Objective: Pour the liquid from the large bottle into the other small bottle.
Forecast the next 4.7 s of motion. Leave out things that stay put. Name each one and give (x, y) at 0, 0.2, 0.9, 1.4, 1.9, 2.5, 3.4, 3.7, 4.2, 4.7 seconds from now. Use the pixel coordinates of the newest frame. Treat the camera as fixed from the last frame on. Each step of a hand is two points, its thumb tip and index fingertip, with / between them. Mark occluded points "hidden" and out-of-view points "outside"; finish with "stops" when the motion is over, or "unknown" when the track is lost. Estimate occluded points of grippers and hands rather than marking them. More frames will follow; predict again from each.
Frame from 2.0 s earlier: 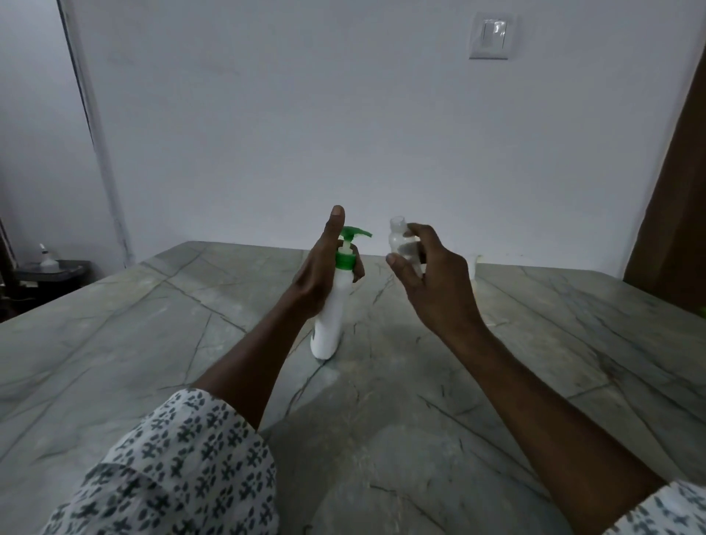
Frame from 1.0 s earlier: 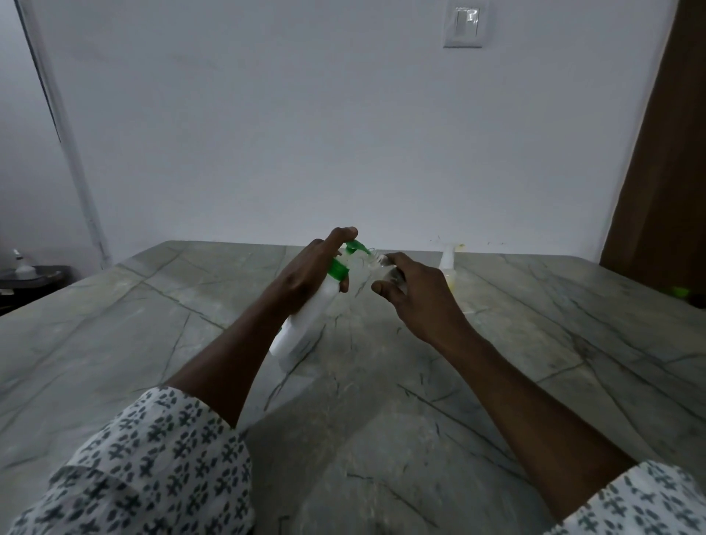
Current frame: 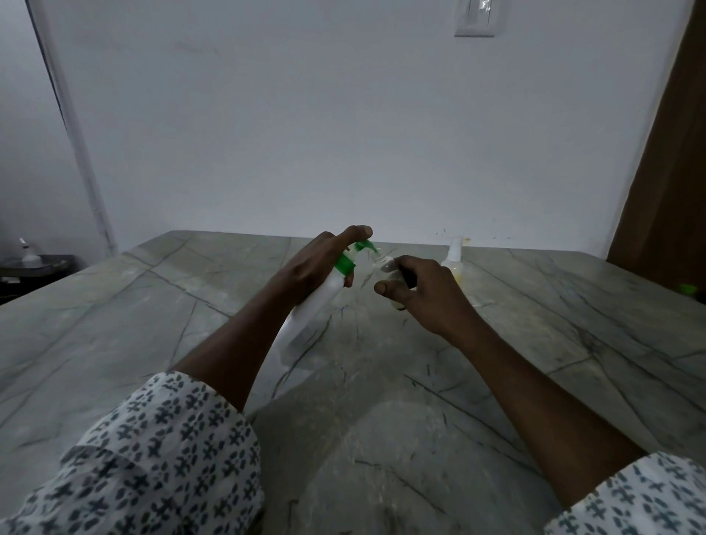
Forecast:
left hand: (368, 231)/(358, 272) (367, 232)/(364, 266) (365, 231)/(361, 268) (353, 239)/(355, 265) (355, 234)/(355, 261) (354, 231)/(351, 269) (352, 232)/(351, 265) (357, 227)/(350, 272) (353, 232)/(351, 271) (350, 234)/(351, 269)
right hand: (374, 281)/(383, 266) (386, 284)/(394, 271) (387, 287)/(393, 268) (382, 293)/(388, 272) (382, 288)/(386, 272) (384, 298)/(391, 281) (383, 302)/(385, 287) (383, 298)/(384, 285) (381, 304)/(384, 289) (381, 304)/(384, 288)

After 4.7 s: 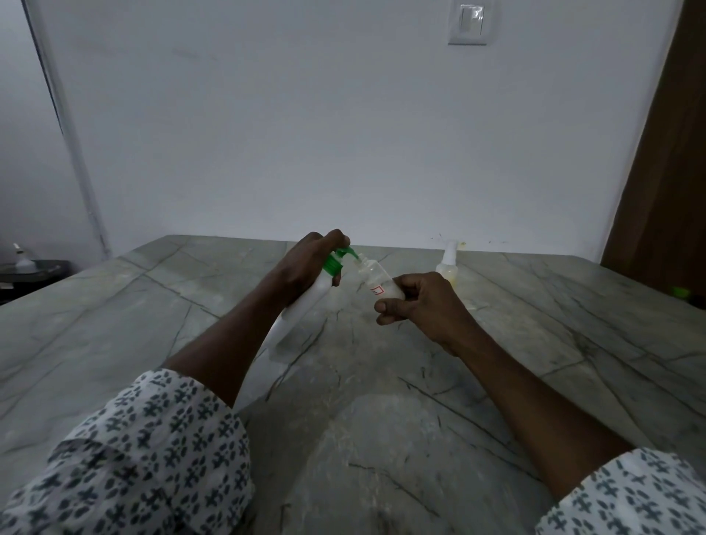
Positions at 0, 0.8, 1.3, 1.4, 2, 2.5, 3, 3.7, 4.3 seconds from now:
left hand: (345, 237)/(345, 272) (342, 237)/(345, 270) (348, 230)/(348, 272) (344, 232)/(347, 265) (350, 232)/(349, 270) (353, 227)/(349, 276) (344, 230)/(348, 270) (344, 233)/(348, 267) (337, 236)/(347, 257)

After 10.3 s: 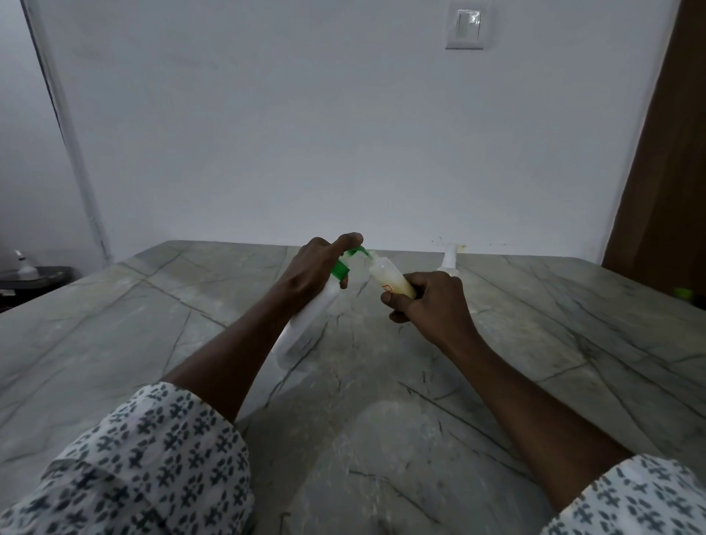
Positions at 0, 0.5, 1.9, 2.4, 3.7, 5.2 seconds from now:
left hand: (358, 234)/(351, 281) (354, 235)/(354, 277) (349, 233)/(354, 271) (357, 231)/(353, 275) (344, 236)/(351, 273) (343, 237)/(353, 266)

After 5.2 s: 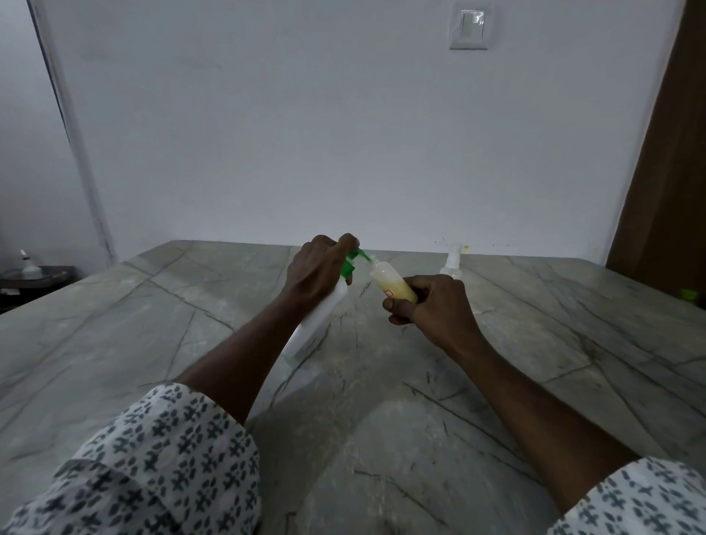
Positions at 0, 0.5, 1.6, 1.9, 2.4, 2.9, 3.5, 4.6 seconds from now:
left hand: (347, 237)/(357, 265) (354, 233)/(361, 265) (345, 236)/(351, 268) (359, 230)/(347, 275) (346, 239)/(349, 269) stops
right hand: (384, 301)/(394, 283) (387, 298)/(396, 280) (384, 301)/(393, 286) (380, 301)/(387, 296) (378, 306)/(384, 296) (390, 294)/(399, 275) stops

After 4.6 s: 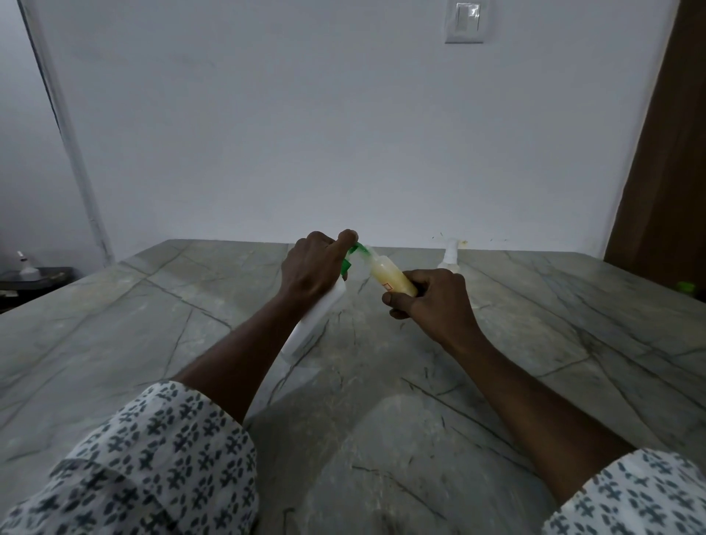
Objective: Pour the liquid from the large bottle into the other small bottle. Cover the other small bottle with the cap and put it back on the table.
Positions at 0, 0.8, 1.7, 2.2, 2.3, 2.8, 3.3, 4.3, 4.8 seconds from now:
large white bottle with green pump: (323, 302) (319, 302) (321, 302) (319, 296) (318, 293) (315, 292) (299, 285) (295, 226) (295, 226)
small clear bottle with red label: (393, 278) (374, 281) (390, 273) (375, 280) (379, 273) (404, 277) (401, 285) (397, 297) (397, 297)
left hand: (348, 233)/(348, 267) (350, 225)/(349, 266) (340, 233)/(339, 264) (327, 204)/(350, 243) (320, 201)/(348, 237) (341, 253)/(341, 263) (313, 296)/(312, 243) (357, 235)/(346, 261) (404, 321)/(383, 278)
right hand: (384, 294)/(394, 275) (367, 301)/(365, 295) (380, 289)/(392, 273) (367, 300)/(373, 292) (370, 292)/(373, 287) (388, 295)/(397, 285) (384, 303)/(396, 294) (433, 270)/(432, 268) (421, 297)/(429, 300)

